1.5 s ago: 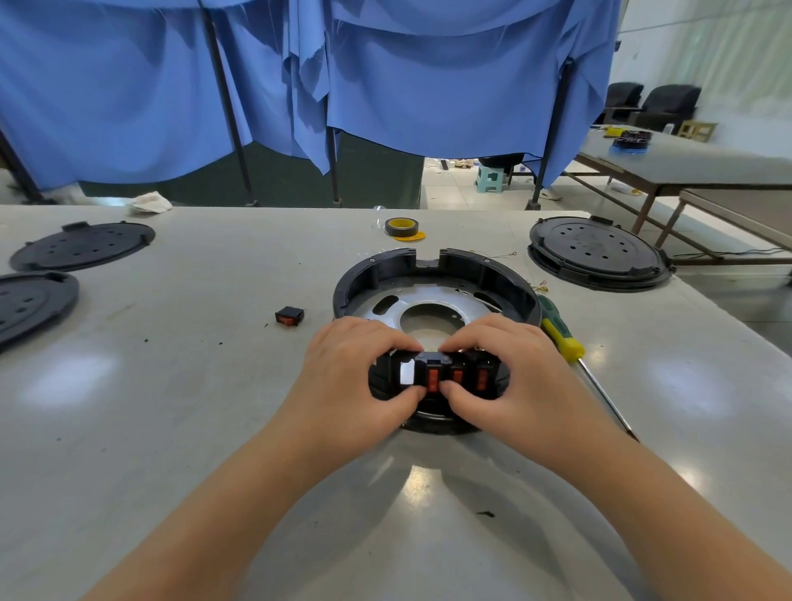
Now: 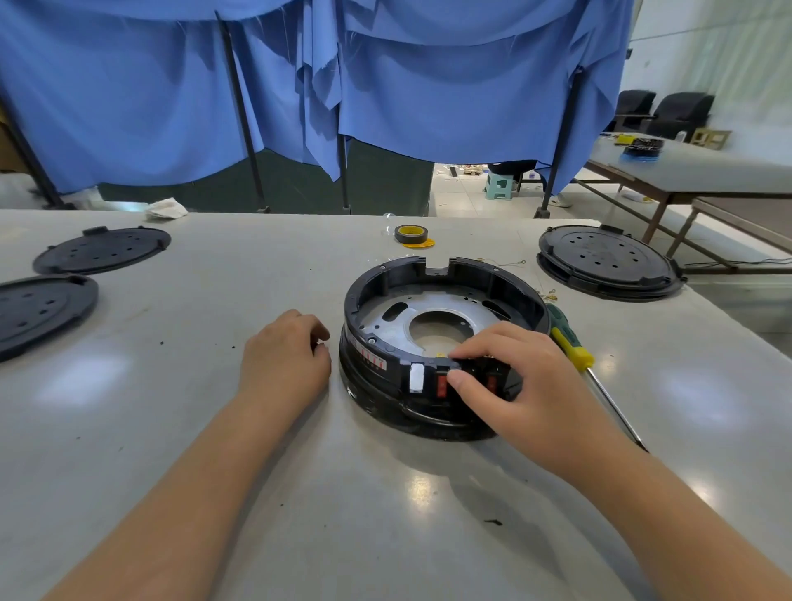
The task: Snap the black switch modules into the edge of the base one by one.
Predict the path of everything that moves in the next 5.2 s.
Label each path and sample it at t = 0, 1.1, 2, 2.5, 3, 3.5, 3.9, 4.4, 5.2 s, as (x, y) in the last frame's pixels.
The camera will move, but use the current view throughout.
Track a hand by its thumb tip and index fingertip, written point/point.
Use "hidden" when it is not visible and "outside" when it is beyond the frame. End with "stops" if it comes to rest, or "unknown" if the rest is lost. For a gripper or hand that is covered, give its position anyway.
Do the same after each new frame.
black switch module with red rocker: (314, 337) (383, 338) (431, 384) (425, 375) (411, 383) (421, 386) stops
left hand: (318, 340)/(326, 334) (393, 357)/(397, 323) (443, 404)/(451, 362) (436, 383)/(442, 371) (409, 391)/(408, 380) (427, 395)/(423, 386) (430, 396)/(427, 387) (435, 387)/(428, 379) (414, 371)/(419, 340)
right hand: (451, 374)/(446, 362) (458, 373)/(450, 359) (443, 387)/(428, 366) (437, 389)/(429, 362) (446, 385)/(431, 366) (451, 381)/(436, 359) (450, 383)/(436, 360) (451, 383)/(436, 361) (436, 372)/(436, 356)

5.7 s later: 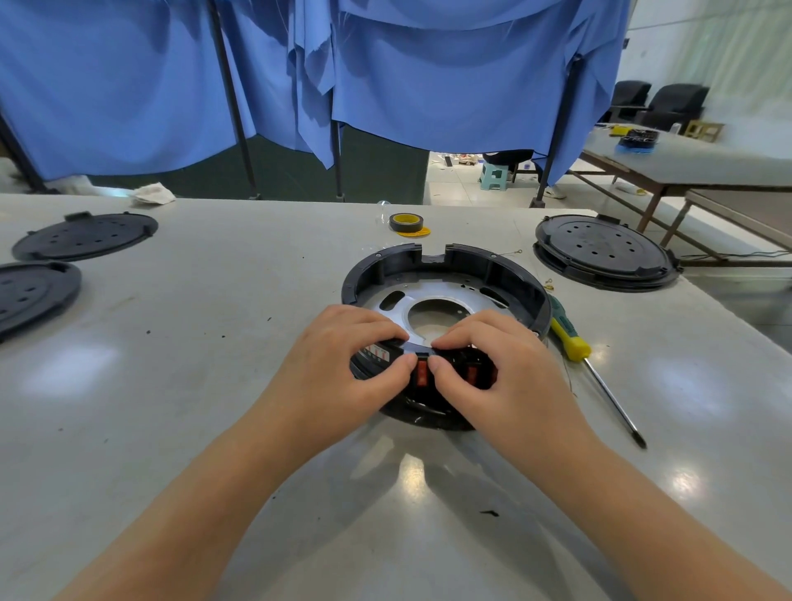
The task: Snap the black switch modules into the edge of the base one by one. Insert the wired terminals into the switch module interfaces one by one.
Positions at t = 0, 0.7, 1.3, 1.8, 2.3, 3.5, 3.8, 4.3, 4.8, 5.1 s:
round black base with metal plate: (445, 332) (445, 332) (445, 333) (428, 340) (423, 338) (395, 344) (397, 345) (400, 344) (393, 350) (392, 351)
black switch module with red rocker: (422, 371) (421, 369) (422, 371) (383, 369) (383, 369) hidden hidden hidden hidden hidden
left hand: (411, 356)/(414, 339) (406, 375)/(410, 343) (411, 356)/(412, 341) (420, 388)/(375, 348) (409, 375)/(366, 332) (421, 378)/(396, 382) (420, 376)/(376, 383) (431, 369)/(411, 381) (410, 348)/(378, 387) (403, 339)/(361, 383)
right hand: (433, 359)/(433, 349) (431, 381)/(431, 346) (449, 346)/(441, 329) (519, 362)/(498, 333) (473, 384)/(482, 348) (422, 394)/(427, 360) (460, 379)/(467, 351) (528, 294)/(501, 295) (519, 302)/(533, 291) (520, 295)/(522, 290)

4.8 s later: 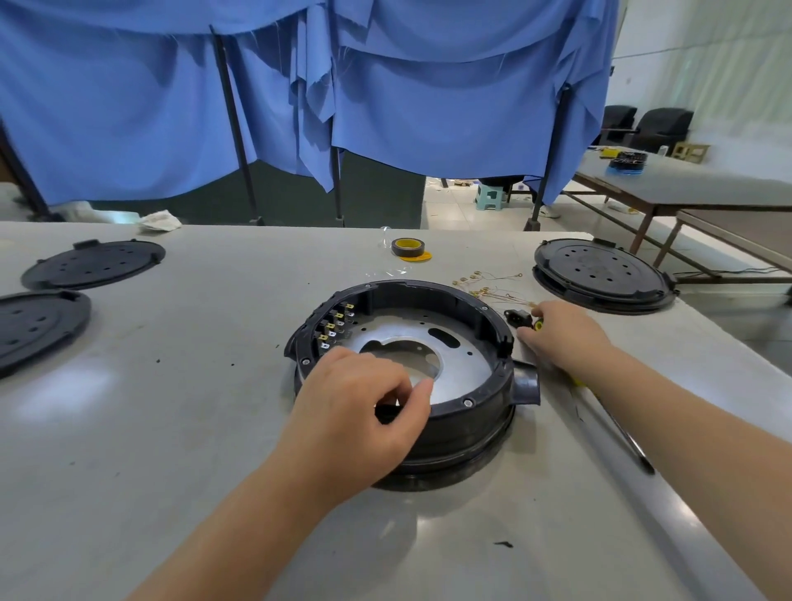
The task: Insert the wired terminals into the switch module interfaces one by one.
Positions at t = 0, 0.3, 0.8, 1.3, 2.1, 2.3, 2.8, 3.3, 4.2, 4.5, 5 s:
black power socket module: (519, 318) (515, 319) (512, 324) (511, 347) (501, 349) (501, 351) (502, 353) (502, 356) (498, 358) stops
left hand: (422, 378)/(391, 416) (415, 369)/(374, 413) (431, 375)/(419, 403) (446, 347)/(447, 371) (505, 337)/(497, 354) (502, 340)/(493, 355) (500, 343)/(498, 357) (503, 345)/(498, 359) (504, 349)/(505, 374) (495, 359)/(499, 371) (496, 348)/(498, 369)
right hand: (522, 326)/(535, 315) (523, 319)/(525, 314) (511, 331)/(505, 307) (511, 345)/(497, 328) (510, 344)/(497, 313) (529, 347)/(497, 323) (527, 343)/(498, 327) (505, 331)/(499, 322) (496, 336)/(494, 317) (495, 351)/(495, 324) (496, 345)/(493, 323)

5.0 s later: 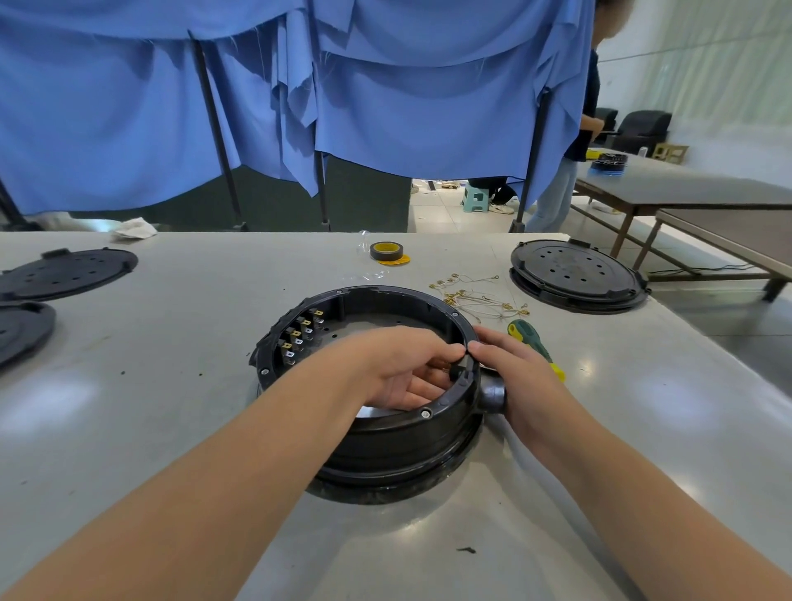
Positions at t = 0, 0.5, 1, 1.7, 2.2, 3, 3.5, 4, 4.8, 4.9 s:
round black base with metal plate: (369, 393) (370, 392) (369, 393) (369, 393) (390, 397) (435, 402) stops
black power socket module: (464, 364) (464, 364) (463, 366) (463, 369) (486, 360) (521, 363) stops
white wire harness with brass terminals: (462, 281) (462, 281) (462, 281) (462, 281) (462, 281) (462, 281) (435, 285) (446, 281) (461, 204) (433, 204)
left hand: (463, 351)/(464, 372) (463, 352)/(465, 374) (462, 354)/(459, 372) (463, 357)/(463, 374) (436, 310)/(438, 322) (327, 334)/(340, 308) (325, 338)/(341, 314) (324, 338)/(342, 316) (327, 334)/(347, 316) (326, 330)/(343, 316)
right hand: (465, 347)/(463, 326) (469, 355)/(459, 326) (470, 364)/(462, 326) (466, 361)/(461, 322) (495, 355)/(471, 325) (475, 277)/(467, 270) (442, 292)/(442, 288) (445, 280)/(447, 277) (474, 184)/(466, 168) (465, 188)/(455, 168)

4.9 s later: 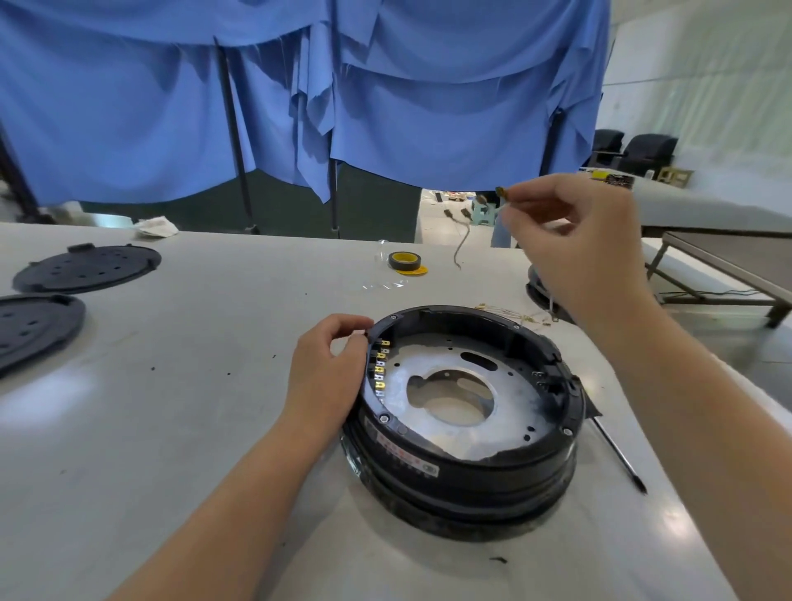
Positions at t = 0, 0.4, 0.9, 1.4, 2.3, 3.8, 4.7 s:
white wire harness with brass terminals: (476, 221) (408, 314) (409, 322) (421, 389) (422, 411) (427, 411) (429, 416)
left hand: (359, 336)/(376, 323) (371, 285)/(399, 305) (400, 340)/(398, 318) (411, 349)/(417, 334) (353, 330)/(357, 359) (354, 348)/(362, 356) (362, 325)/(365, 333)
right hand: (509, 207)/(502, 188) (433, 345)/(417, 330) (403, 348)/(398, 347) (411, 328)/(406, 324) (407, 357)/(403, 365) (398, 355)/(393, 356) (388, 385)/(388, 382)

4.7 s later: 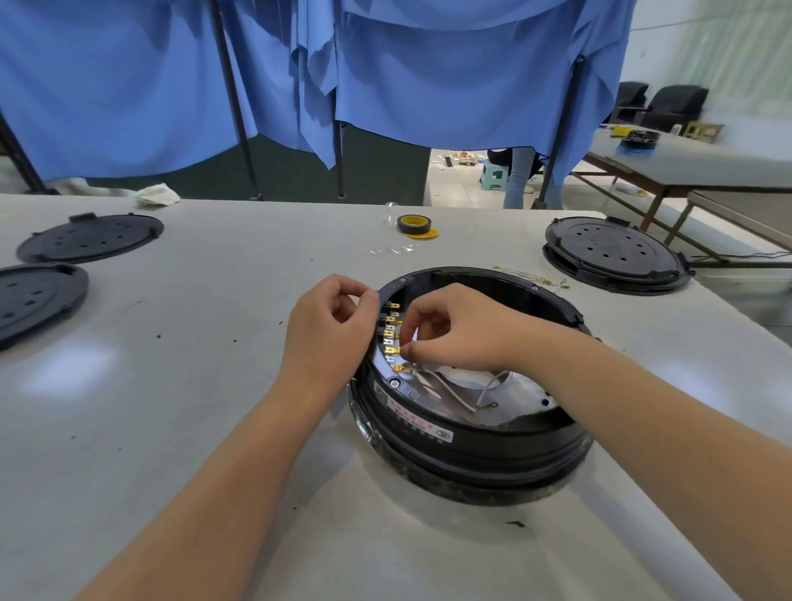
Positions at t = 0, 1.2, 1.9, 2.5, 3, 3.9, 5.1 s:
left hand: (369, 288)/(373, 297) (374, 301)/(387, 295) (373, 303)/(384, 302) (377, 300)/(389, 289) (376, 301)/(389, 286) (380, 303)/(381, 296) (378, 302)/(382, 290)
right hand: (398, 351)/(399, 347) (400, 350)/(401, 356) (399, 350)/(404, 347) (392, 374)/(399, 372) (391, 370)/(400, 375) (415, 324)/(422, 331) (406, 339)/(406, 345)

